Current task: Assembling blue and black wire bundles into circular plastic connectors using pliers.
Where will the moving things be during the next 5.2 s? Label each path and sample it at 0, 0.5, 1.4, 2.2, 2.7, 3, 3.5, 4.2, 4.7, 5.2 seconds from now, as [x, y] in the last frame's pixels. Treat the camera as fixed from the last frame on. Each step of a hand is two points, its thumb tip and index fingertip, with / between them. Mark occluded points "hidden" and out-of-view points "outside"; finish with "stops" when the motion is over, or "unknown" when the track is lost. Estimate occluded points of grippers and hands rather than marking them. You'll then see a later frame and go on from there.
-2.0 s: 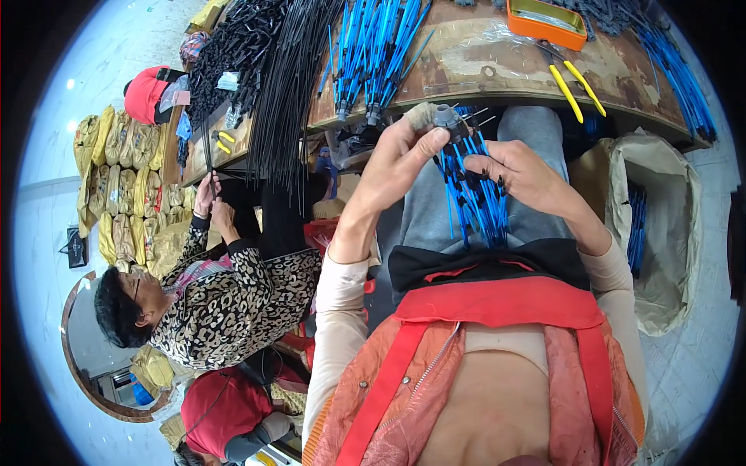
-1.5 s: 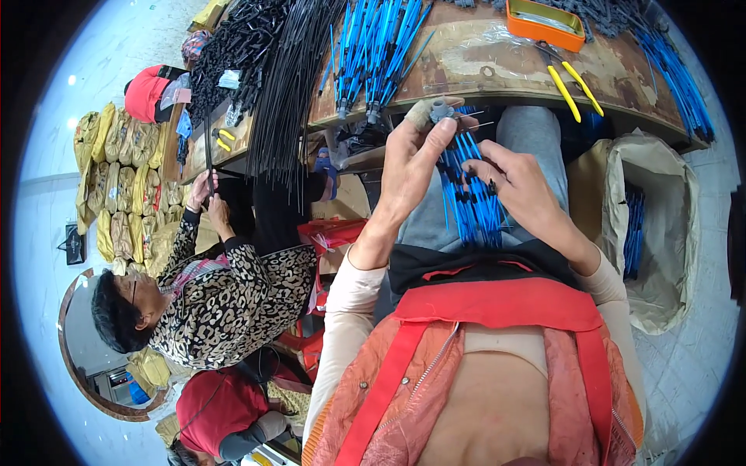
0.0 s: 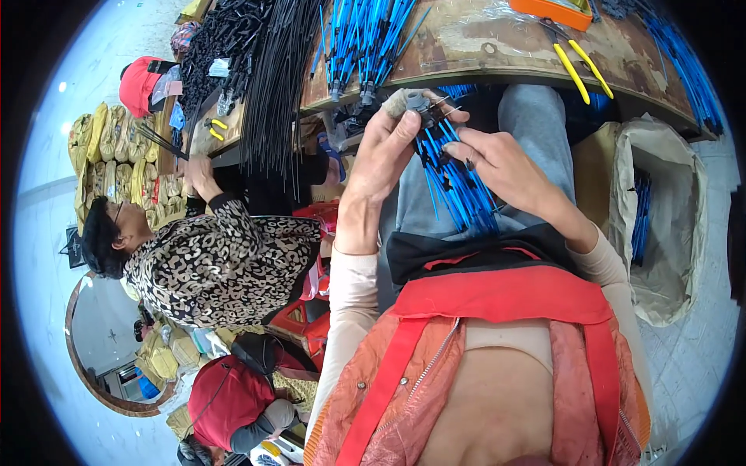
blue and black rib bundle: [452, 172] [460, 206] [412, 204] [449, 244] [446, 250] [446, 245] [438, 200] [439, 179] [442, 177] [441, 184]
yellow-handled pliers: [574, 58] [574, 58] [574, 58] [567, 105] [476, 251] [467, 225] [436, 181] [444, 118] [472, 111] [462, 125]
left hand: [417, 106]/[439, 100] [446, 149]/[445, 142] [414, 175]/[411, 155] [466, 224]/[461, 213] [469, 224]/[464, 214] [470, 218]/[461, 205] [462, 190]/[462, 168] [458, 149]/[463, 128] [465, 149]/[475, 126] [459, 157]/[462, 137]
right hand: [454, 148]/[463, 152] [463, 187]/[466, 182] [423, 189]/[422, 181] [566, 103]/[572, 90] [537, 199]/[495, 168] [536, 174]/[483, 150] [522, 210]/[507, 158] [517, 151]/[510, 116] [543, 155]/[530, 119] [509, 159]/[529, 190]

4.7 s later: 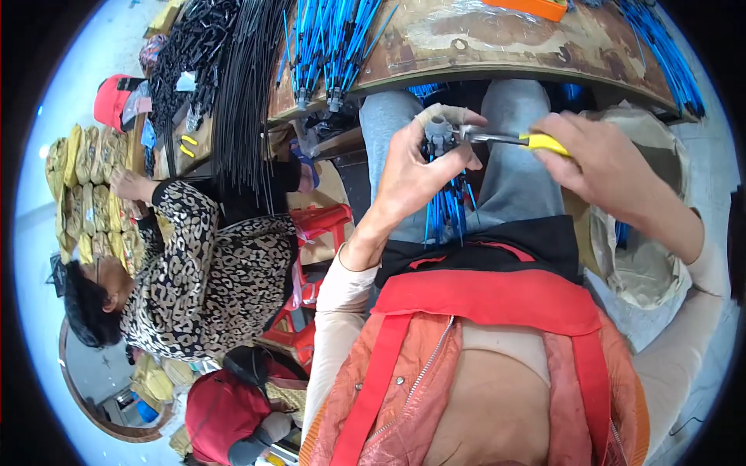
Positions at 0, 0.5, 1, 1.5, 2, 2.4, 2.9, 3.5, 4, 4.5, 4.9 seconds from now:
blue and black rib bundle: [444, 184] [442, 192] [441, 198] [421, 201] [431, 205] [432, 206] [440, 210] [430, 196] [429, 205] [435, 214] [436, 214]
yellow-handled pliers: [522, 141] [515, 164] [524, 179] [490, 175] [489, 187] [503, 203] [519, 208] [501, 160] [501, 187] [512, 195] [511, 203]
left hand: [468, 153]/[478, 127] [462, 162]/[464, 140] [468, 174]/[467, 156] [450, 173]/[440, 141] [458, 189]/[463, 159] [464, 202]/[474, 155] [481, 216]/[487, 164] [474, 195]/[474, 147] [470, 208]/[469, 162] [481, 216]/[466, 182] [478, 218]/[463, 188]
right hand: [552, 161]/[541, 123] [521, 168]/[535, 196] [532, 173]/[550, 205] [501, 182]/[491, 175] [503, 196]/[488, 169] [524, 242]/[510, 203] [543, 241]/[538, 204] [531, 188]/[541, 158] [509, 208]/[510, 185] [536, 205]/[530, 182] [514, 219]/[549, 235]

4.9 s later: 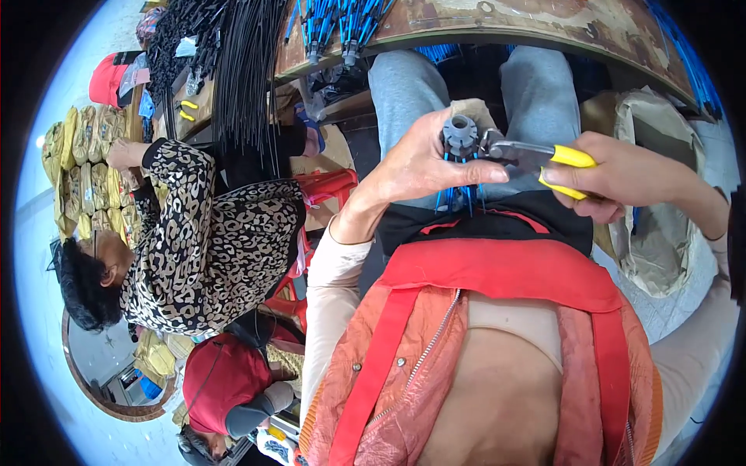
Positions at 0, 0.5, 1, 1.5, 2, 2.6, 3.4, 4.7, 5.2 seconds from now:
blue and black rib bundle: [460, 175] [411, 153] [480, 97] [489, 163] [485, 209] [485, 189] [483, 186] [477, 136] [490, 153]
yellow-handled pliers: [545, 163] [531, 77] [587, 20] stops
left hand: [506, 181]/[489, 149] [399, 100]/[391, 91] [311, 67]/[336, 66] [432, 157]/[446, 139] [453, 205]/[463, 186] [475, 187]/[481, 173] [465, 150]/[471, 169] [472, 150]/[476, 125] [478, 166]/[490, 136]
right hand: [544, 184]/[576, 205] [544, 104]/[548, 86] [518, 136]/[500, 20] [495, 181]/[484, 145] [488, 209]/[483, 180] [492, 204]/[495, 162] [506, 176]/[492, 177] [570, 69]/[546, 46] outside

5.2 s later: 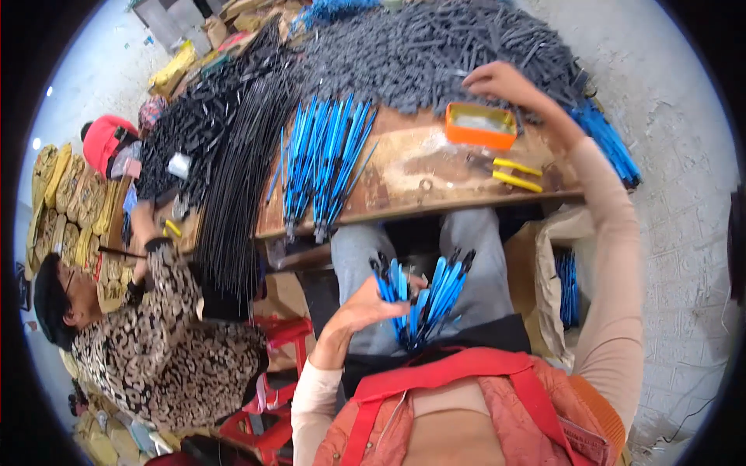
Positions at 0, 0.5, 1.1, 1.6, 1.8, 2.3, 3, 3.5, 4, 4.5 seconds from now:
blue and black rib bundle: [420, 301] [448, 330] [451, 348] [454, 353] [455, 353] [445, 345] [459, 378] [466, 371] [467, 365] [456, 370]
grey circular plastic connector: hidden [439, 309] [449, 332] [457, 345] [458, 346] [444, 337] [456, 373] [464, 364] [466, 358] [455, 363]
left hand: [410, 313]/[420, 287] [440, 346]/[439, 326] [442, 359]/[444, 333] [444, 359]/[438, 337] [447, 359]/[441, 338] [440, 355]/[437, 337] [420, 369]/[432, 357] [442, 365]/[448, 348] [448, 359]/[446, 343] [441, 367]/[435, 354]
right hand: [476, 91]/[470, 86] [442, 295]/[439, 292] [453, 327]/[449, 321] [460, 338]/[453, 332] [461, 340]/[455, 335] [473, 347]/[445, 315] [460, 390]/[458, 368] [469, 385]/[468, 359] [471, 374]/[470, 349] [465, 382]/[461, 355]

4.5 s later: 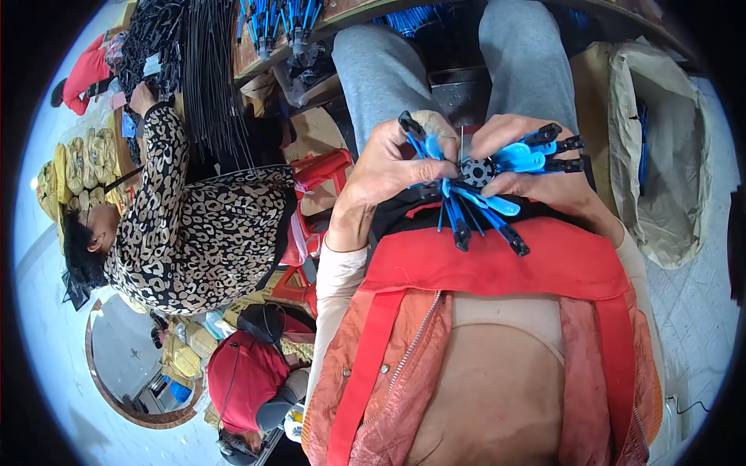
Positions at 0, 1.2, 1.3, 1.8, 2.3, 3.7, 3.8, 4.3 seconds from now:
blue and black rib bundle: [478, 182] [437, 98] [438, 96] [441, 93] [444, 95] [407, 105] [409, 121] [399, 107]
grey circular plastic connector: [476, 171] [434, 78] [436, 76] [440, 74] [440, 81] [402, 90] [405, 110] [393, 99]
left hand: [458, 176]/[449, 158] [447, 110]/[416, 81] [434, 101]/[403, 83] [443, 99]/[419, 82] [452, 103]/[427, 85] [426, 104]/[415, 89] [431, 119]/[425, 105] [408, 110]/[414, 86]
right hand: [489, 200]/[482, 159] [439, 91]/[446, 55] [437, 90]/[447, 51] [440, 88]/[448, 46] [523, 51]/[466, 40] [544, 11]/outside outside outside

